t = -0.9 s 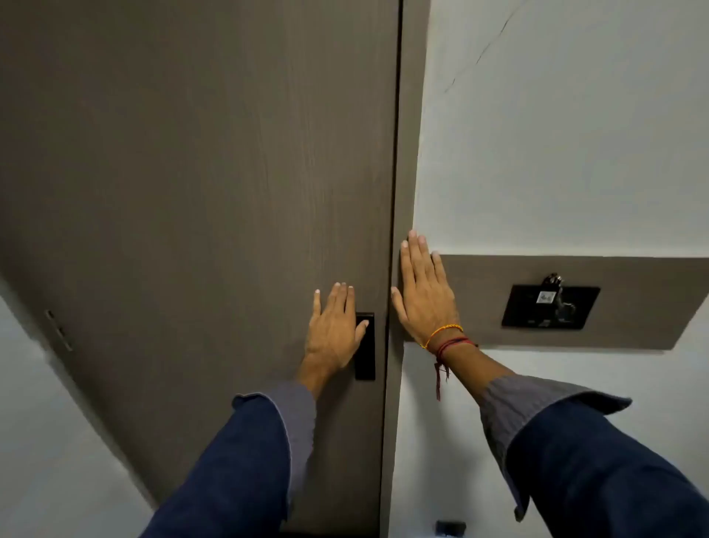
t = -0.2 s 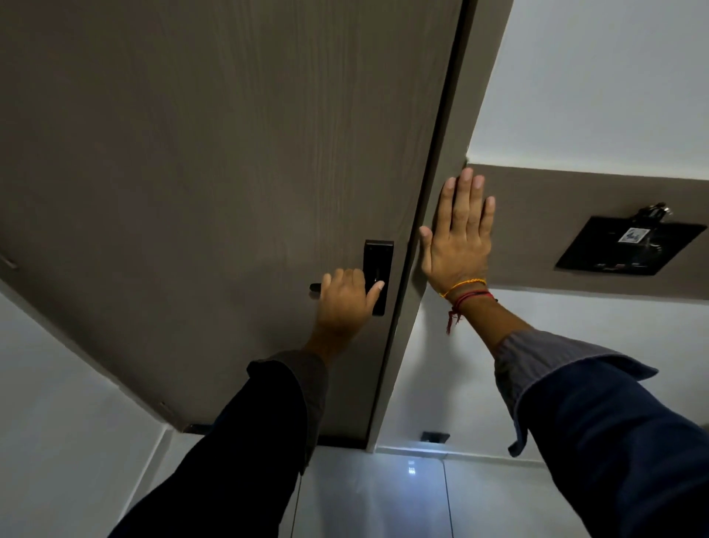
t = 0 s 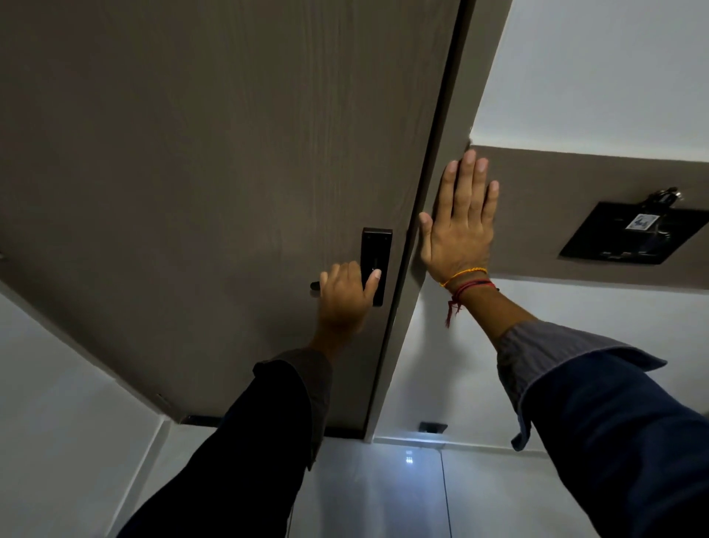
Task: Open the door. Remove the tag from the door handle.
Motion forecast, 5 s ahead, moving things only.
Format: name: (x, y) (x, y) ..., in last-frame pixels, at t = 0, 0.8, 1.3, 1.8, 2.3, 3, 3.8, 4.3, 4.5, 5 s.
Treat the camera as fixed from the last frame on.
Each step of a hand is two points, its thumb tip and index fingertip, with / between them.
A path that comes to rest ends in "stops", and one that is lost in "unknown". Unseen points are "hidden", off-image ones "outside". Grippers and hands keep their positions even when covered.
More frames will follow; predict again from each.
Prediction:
brown wooden door: (238, 200) (244, 218) (205, 193) (181, 245) (150, 312) (94, 369) (300, 448) stops
white do-not-disturb tag: hidden hidden (411, 310) (411, 310) (411, 310) (311, 484) (377, 397) (644, 404) outside outside
left hand: (371, 272)/(356, 284) (375, 291)/(359, 312) (383, 329)/(342, 334) (359, 401)/(311, 389) (320, 499)/(271, 477) outside (419, 470)/(368, 436) (599, 402)/(593, 402) outside outside
right hand: (428, 204)/(461, 163) (437, 208)/(461, 159) (447, 231)/(464, 172) (461, 254)/(483, 194) (461, 256)/(483, 196) (295, 446)/(282, 414) (368, 355)/(366, 354) (637, 372)/(628, 376) outside outside

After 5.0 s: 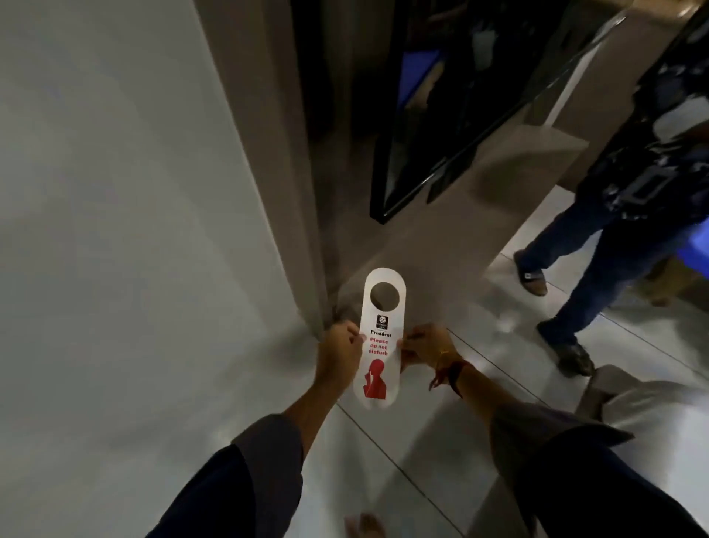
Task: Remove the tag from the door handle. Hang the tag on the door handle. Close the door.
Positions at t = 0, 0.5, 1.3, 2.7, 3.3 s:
white do-not-disturb tag: (380, 337) (385, 311) (325, 487) hidden hidden
left hand: (365, 336)/(361, 341) (370, 309)/(364, 316) outside unknown
right hand: (398, 345)/(398, 341) (403, 313)/(404, 314) outside unknown

